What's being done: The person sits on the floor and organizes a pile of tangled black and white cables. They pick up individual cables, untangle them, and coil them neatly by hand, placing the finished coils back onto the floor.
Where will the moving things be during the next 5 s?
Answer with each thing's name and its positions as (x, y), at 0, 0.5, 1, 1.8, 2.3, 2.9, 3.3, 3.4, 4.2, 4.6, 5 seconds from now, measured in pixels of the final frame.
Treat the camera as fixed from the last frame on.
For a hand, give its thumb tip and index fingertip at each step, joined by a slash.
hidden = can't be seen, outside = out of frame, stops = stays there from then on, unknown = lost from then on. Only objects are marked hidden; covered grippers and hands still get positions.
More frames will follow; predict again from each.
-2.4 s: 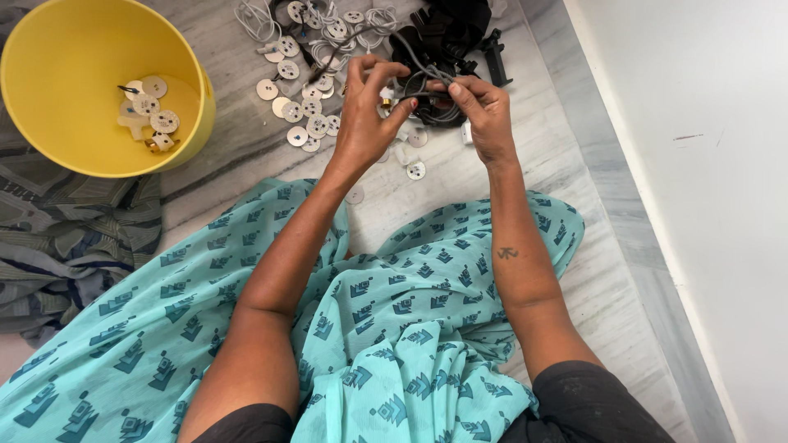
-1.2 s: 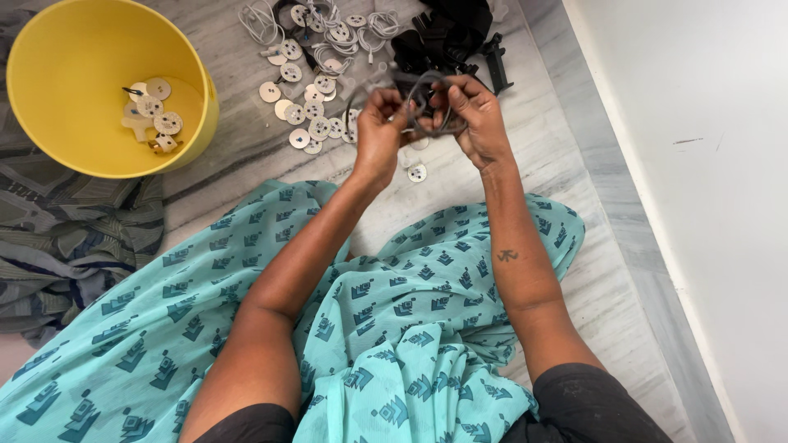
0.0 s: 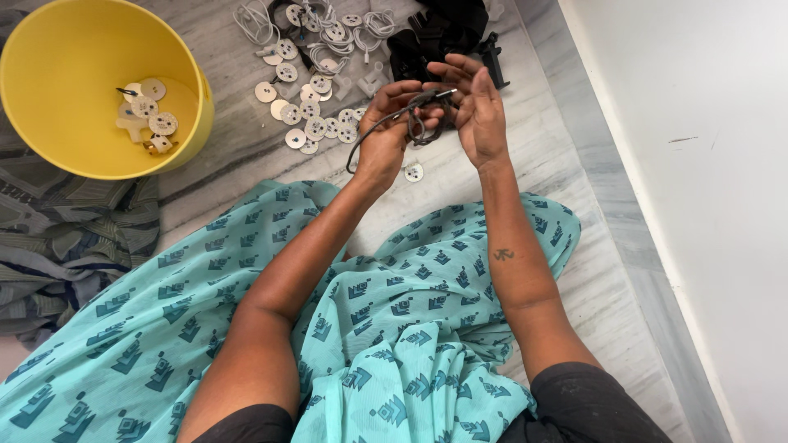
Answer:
dark grey USB cable: (412, 113) (428, 101) (410, 98) (424, 104) (420, 104) (417, 88) (425, 105) (424, 107) (436, 101) (425, 100) (413, 117)
left hand: (414, 112)/(415, 86) (415, 101)/(419, 97) (374, 76)/(394, 94) (419, 107)/(401, 104) (397, 102)/(395, 103) (389, 84)/(382, 74) (418, 116)/(415, 103) (415, 112)/(411, 109) (425, 138)/(420, 123) (291, 53)/(306, 50) (339, 62)/(359, 62)
right hand: (484, 77)/(453, 69) (464, 81)/(460, 72) (544, 76)/(545, 56) (435, 97)/(433, 86) (438, 89)/(449, 88) (442, 91)/(439, 99) (437, 94)/(439, 104) (434, 94)/(438, 105) (459, 80)/(461, 96) (465, 77)/(456, 92) (476, 90)/(447, 81)

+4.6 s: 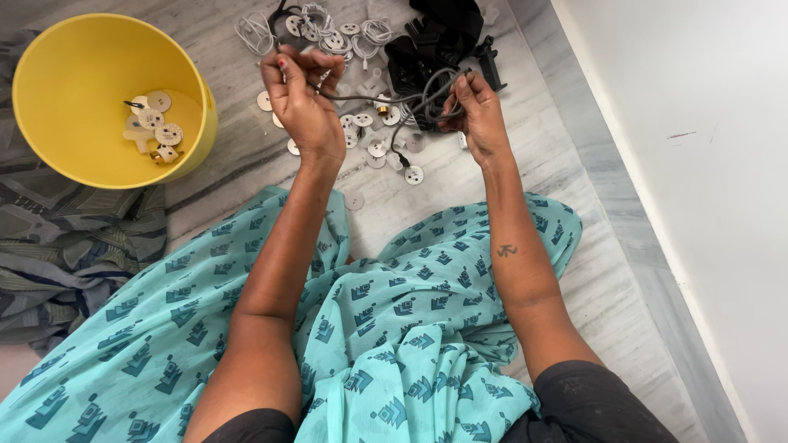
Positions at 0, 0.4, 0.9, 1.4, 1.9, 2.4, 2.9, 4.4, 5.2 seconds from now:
dark grey USB cable: (421, 101) (410, 118) (409, 90) (372, 78) (340, 64) (404, 83) (405, 101) (417, 97) (424, 98)
left hand: (286, 60)/(301, 56) (335, 67)/(354, 66) (384, 79)/(397, 85) (369, 76)/(365, 76) (351, 69)/(359, 76) (379, 80)/(369, 63) (373, 101)/(389, 85) (358, 77)/(363, 75) (340, 63)/(369, 65)
right hand: (460, 76)/(453, 92) (471, 89)/(442, 82) (479, 79)/(458, 54) (429, 66)/(410, 55) (384, 67)/(371, 57) (406, 75)/(411, 83) (424, 80)/(412, 98) (449, 69)/(411, 71) (436, 70)/(423, 98)

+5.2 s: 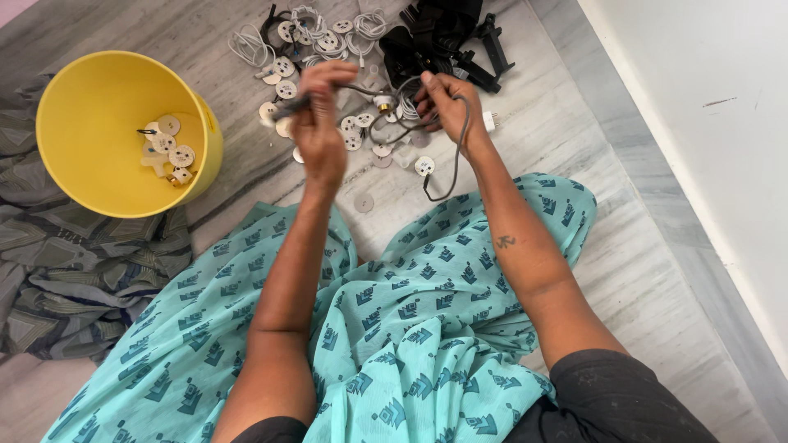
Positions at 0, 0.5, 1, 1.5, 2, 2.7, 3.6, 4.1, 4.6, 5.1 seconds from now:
dark grey USB cable: (400, 113) (326, 130) (317, 140) (370, 124) (421, 189) (452, 187) (411, 197) stops
coiled dark grey USB cable: (276, 33) (276, 33) (276, 33) (276, 33) (276, 33) (278, 10) (405, 63) (373, 102) (380, 89) (359, 83)
left hand: (319, 84)/(351, 80) outside/(2, 190) outside/(8, 202) (0, 108)/(39, 110) (248, 107)/(246, 98) (273, 117)/(260, 112) (370, 112)/(366, 101) (375, 100)/(375, 86) (368, 101)/(362, 84) (381, 102)/(370, 84)
right hand: (426, 70)/(418, 98) (531, 36)/(506, 57) (542, 118)/(518, 124) (609, 107)/(627, 115) (411, 56)/(415, 39) (318, 40)/(304, 25) (420, 59)/(415, 46) (403, 86)/(399, 79) (404, 79)/(400, 86) (395, 94)/(392, 66)

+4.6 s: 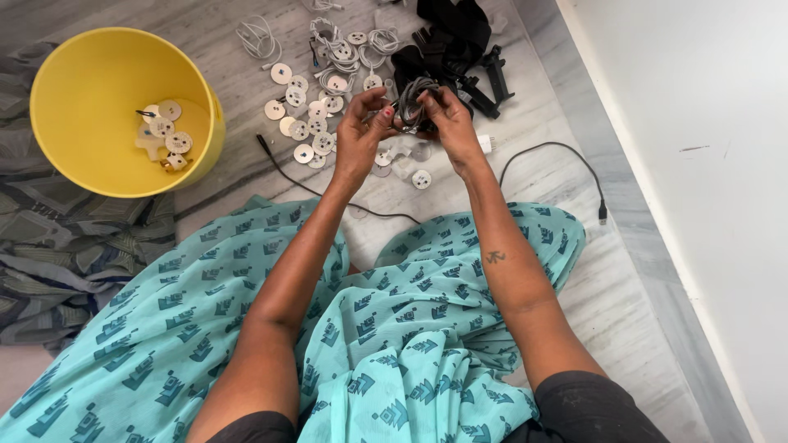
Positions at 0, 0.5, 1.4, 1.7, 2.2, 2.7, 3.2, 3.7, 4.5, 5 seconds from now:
coiled dark grey USB cable: (416, 102) (403, 92) (409, 80) (412, 80) (414, 85) (404, 91) (392, 103) (411, 126) (406, 117) (403, 119)
left hand: (390, 113)/(385, 95) (404, 116)/(397, 96) (410, 122)/(409, 100) (402, 114)/(403, 95) (406, 117)/(384, 65) (400, 113)/(381, 66) (391, 107)/(382, 92) (426, 131)/(405, 133) (404, 112)/(397, 107) (408, 114)/(403, 100)
right hand: (428, 97)/(420, 103) (419, 110)/(418, 83) (427, 102)/(434, 77) (431, 99)/(436, 76) (434, 100)/(438, 75) (428, 106)/(429, 81) (426, 103)/(418, 99) (446, 90)/(442, 81) (464, 84)/(459, 76) (452, 89)/(447, 80)

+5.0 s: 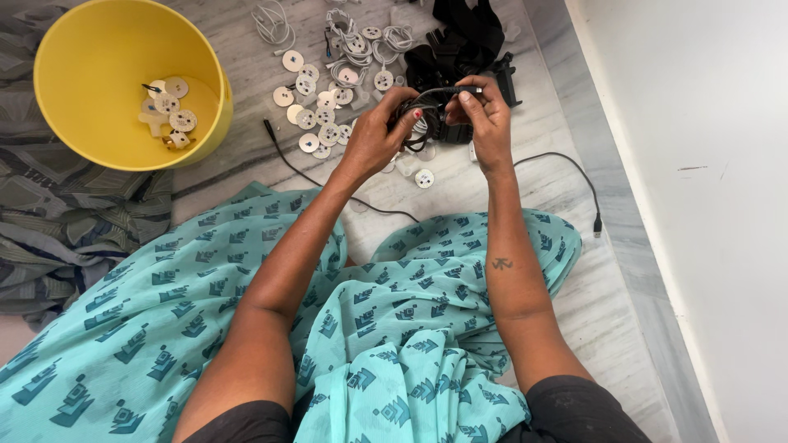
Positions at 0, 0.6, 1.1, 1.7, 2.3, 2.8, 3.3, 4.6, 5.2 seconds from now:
coiled dark grey USB cable: (419, 119) (429, 116) (425, 111) (416, 117) (424, 109) (420, 98) (425, 106) (425, 135) (419, 153)
left hand: (420, 115)/(415, 102) (423, 121)/(423, 101) (410, 118)/(417, 108) (419, 125)/(417, 113) (412, 123)/(417, 105) (416, 123)/(417, 100) (391, 114)/(403, 102) (409, 115)/(408, 104) (411, 130)/(413, 121)
right hand: (464, 93)/(459, 84) (443, 106)/(441, 98) (443, 105)/(444, 102) (427, 114)/(432, 103) (449, 97)/(455, 88) (420, 122)/(427, 115) (444, 110)/(438, 104) (443, 111)/(435, 109) (430, 133)/(422, 126)

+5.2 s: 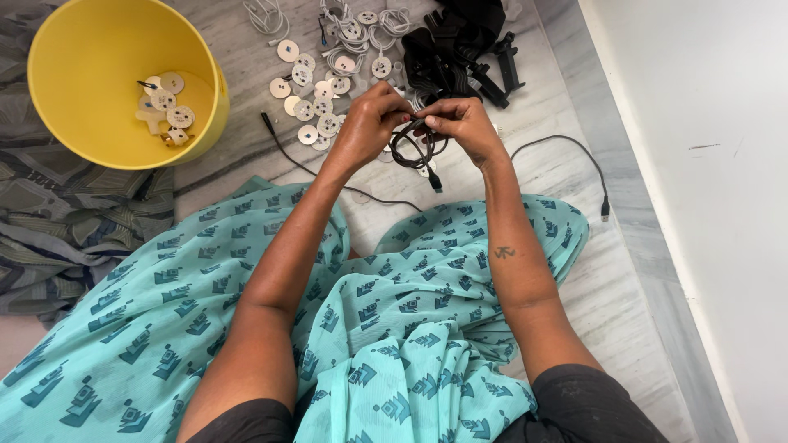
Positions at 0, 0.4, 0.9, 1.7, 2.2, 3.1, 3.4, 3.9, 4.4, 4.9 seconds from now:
coiled dark grey USB cable: (416, 143) (429, 139) (418, 124) (366, 104) (399, 114) (411, 95) (407, 99) (395, 81) (410, 94) (407, 88)
left hand: (407, 119)/(409, 110) (418, 114)/(413, 112) (413, 100)/(406, 95) (342, 76)/(340, 81) (386, 82)/(379, 73) (405, 114)/(392, 104) (395, 116)/(387, 108) (388, 107)/(379, 98) (404, 121)/(396, 108) (394, 100)/(394, 96)
right hand: (427, 121)/(419, 114) (434, 109)/(434, 101) (434, 98)/(436, 108) (412, 121)/(413, 124) (467, 76)/(458, 87) (426, 95)/(437, 101) (415, 114)/(423, 113) (425, 97)/(429, 101) (414, 120)/(423, 109) (426, 99)/(419, 85)

